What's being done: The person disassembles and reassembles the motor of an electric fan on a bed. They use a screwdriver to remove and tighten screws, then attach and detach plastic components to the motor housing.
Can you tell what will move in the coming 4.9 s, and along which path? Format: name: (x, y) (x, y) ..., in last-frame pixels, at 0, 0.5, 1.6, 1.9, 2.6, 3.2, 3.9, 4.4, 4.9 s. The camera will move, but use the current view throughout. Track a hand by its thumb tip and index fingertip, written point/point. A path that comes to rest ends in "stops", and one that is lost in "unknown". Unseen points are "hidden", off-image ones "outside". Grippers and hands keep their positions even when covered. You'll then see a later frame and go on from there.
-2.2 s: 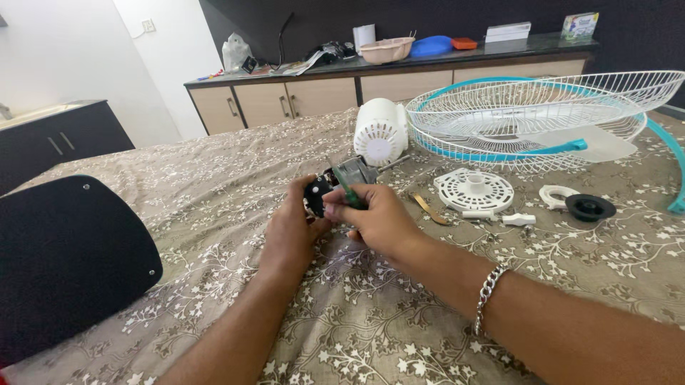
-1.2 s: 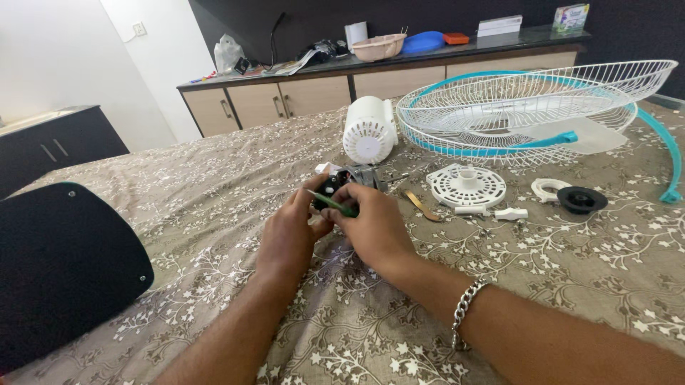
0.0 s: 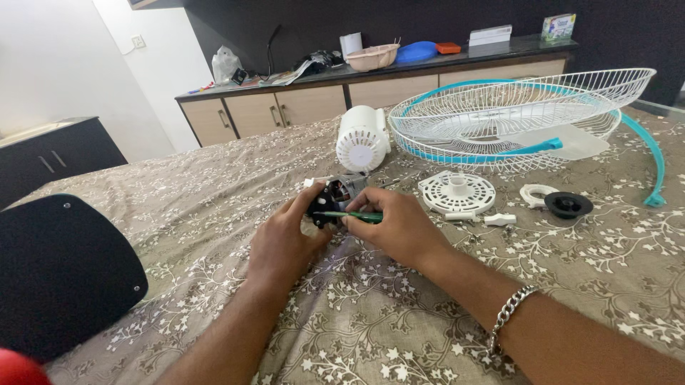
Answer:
green-handled screwdriver: (355, 215) (351, 222) (351, 223) (343, 224) (351, 227) (350, 226) (338, 228) (342, 229) (337, 233)
right hand: (349, 222)/(354, 216) (345, 232)/(350, 223) (337, 224)/(358, 224) (334, 231)/(353, 211) (340, 228)/(359, 225) (344, 231)/(359, 227) (346, 221)/(366, 234) (347, 233)/(362, 232) (345, 229)/(356, 236)

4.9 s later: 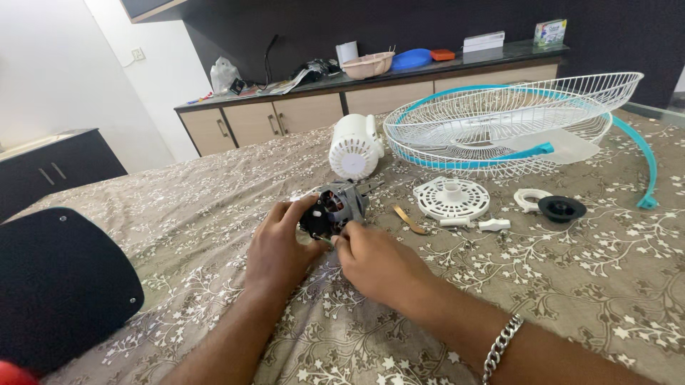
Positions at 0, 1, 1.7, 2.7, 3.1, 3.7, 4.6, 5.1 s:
green-handled screwdriver: (331, 241) hidden (405, 169) (481, 194) (457, 230) (412, 240) (402, 237) (402, 237)
left hand: (322, 244)/(314, 199) (316, 239)/(310, 196) (299, 220)/(296, 202) (296, 211)/(288, 208) (290, 214)/(284, 207) (300, 203)/(292, 205) (316, 235)/(306, 172) (340, 244)/(310, 188)
right hand: (338, 237)/(349, 244) (330, 239)/(340, 254) (403, 183)/(417, 166) (463, 205)/(460, 196) (437, 217)/(434, 201) (406, 234)/(400, 213) (387, 220)/(403, 195) (367, 187)/(381, 204)

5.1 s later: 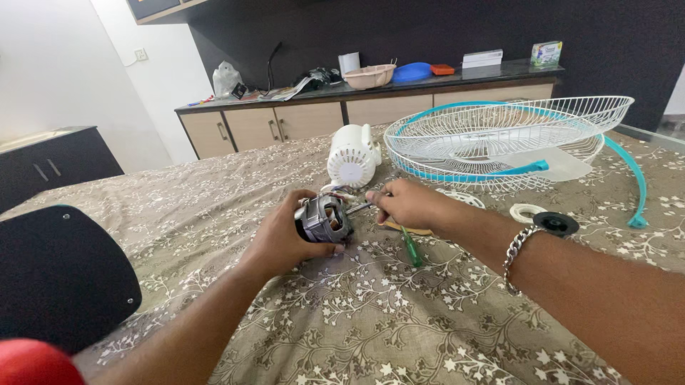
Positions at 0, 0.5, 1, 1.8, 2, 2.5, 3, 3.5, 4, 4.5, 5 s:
fan motor with black gearbox: (323, 219) (307, 206) (309, 213) (298, 221) (301, 229) (316, 223) stops
left hand: (340, 253)/(313, 197) (338, 226)/(278, 201) (343, 224)/(277, 221) (304, 246)/(276, 212) (284, 232)/(283, 210) (290, 225)/(290, 213) (294, 249)/(288, 236) (297, 281)/(295, 259) (298, 258)/(283, 226) (297, 260)/(288, 202) (320, 274)/(291, 192)
right hand: (369, 198)/(381, 215) (302, 168)/(303, 158) (305, 201)/(299, 190) (302, 215)/(317, 204) (308, 236)/(324, 224) (321, 258)/(333, 247) (320, 259)/(329, 252) (321, 264)/(328, 255) (327, 262)/(327, 257) (326, 258)/(321, 251) (319, 259)/(321, 248)

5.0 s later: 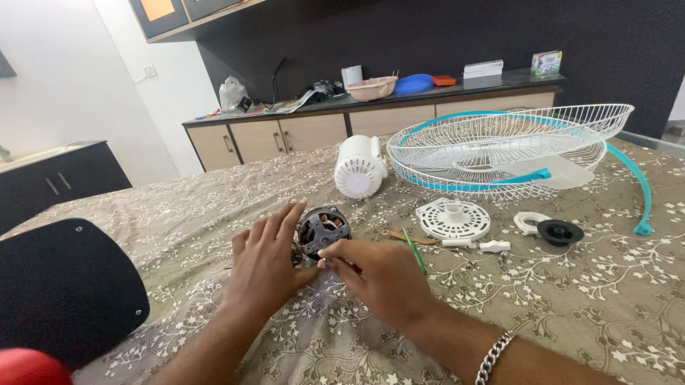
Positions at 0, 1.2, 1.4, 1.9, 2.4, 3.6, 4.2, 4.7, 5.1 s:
fan motor with black gearbox: (322, 232) (318, 232) (318, 233) (317, 230) (314, 231) (331, 235) (341, 230) stops
left hand: (327, 281)/(298, 200) (322, 269)/(301, 207) (322, 270)/(303, 208) (325, 267)/(284, 211) (323, 265)/(290, 216) (309, 206)/(316, 251) (339, 281)/(330, 211) (343, 278)/(320, 203) (350, 268)/(324, 202)
right hand: (327, 266)/(328, 255) (333, 258)/(346, 230) (329, 276)/(327, 242) (330, 270)/(330, 249) (336, 262)/(341, 222) (329, 272)/(358, 214) (343, 248)/(368, 227) (360, 215)/(354, 226) (346, 246)/(367, 208)

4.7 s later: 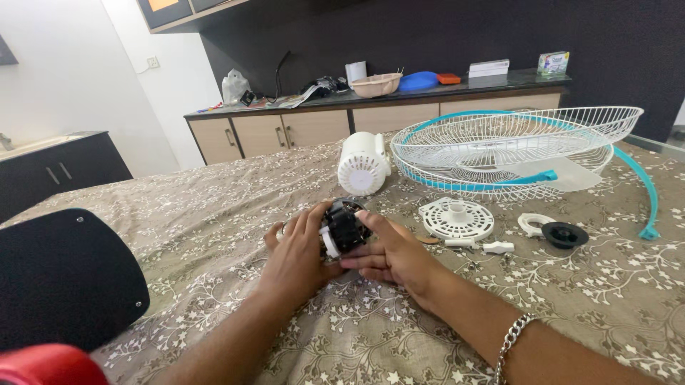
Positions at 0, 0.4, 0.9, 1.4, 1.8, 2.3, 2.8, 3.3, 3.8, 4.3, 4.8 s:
left hand: (345, 276)/(324, 201) (353, 266)/(327, 200) (353, 258)/(326, 199) (349, 257)/(317, 200) (349, 256)/(319, 198) (350, 265)/(321, 200) (346, 267)/(327, 199) (345, 269)/(325, 204) (350, 267)/(326, 211) (352, 267)/(325, 206) (346, 270)/(324, 207)
right hand: (365, 214)/(358, 224) (350, 245)/(371, 207) (406, 225)/(408, 218) (444, 239)/(428, 231) (442, 234)/(436, 239) (389, 203)/(393, 197) (331, 214)/(326, 202) (334, 216)/(332, 207) (340, 224)/(338, 218) (337, 216)/(334, 212) (341, 218)/(330, 211)

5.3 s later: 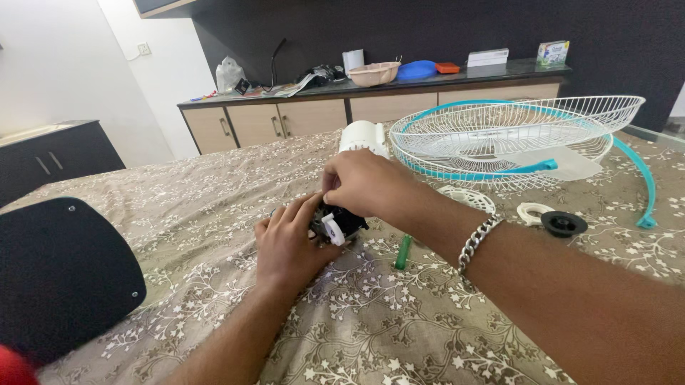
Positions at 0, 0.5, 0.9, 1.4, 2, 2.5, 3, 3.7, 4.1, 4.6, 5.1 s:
fan motor with black gearbox: (338, 221) (345, 213) (346, 209) (330, 211) (329, 217) (332, 215) (329, 212) (260, 172) (226, 170) (271, 199) (295, 188)
left hand: (348, 253)/(322, 192) (350, 254)/(330, 192) (312, 240)/(318, 193) (288, 238)/(294, 200) (291, 256)/(292, 205) (296, 220)/(295, 192) (332, 248)/(315, 178) (264, 182)/(243, 169) (244, 183)/(194, 159) (262, 233)/(278, 176) (289, 223)/(291, 161)
right hand: (334, 199)/(332, 193) (333, 236)/(369, 181) (340, 236)/(361, 182) (359, 225)/(357, 205) (334, 245)/(361, 206) (341, 236)/(356, 206) (340, 237)/(346, 188) (370, 219)/(388, 197) (367, 234)/(383, 222) (366, 238)/(375, 221) (367, 244)/(380, 231)

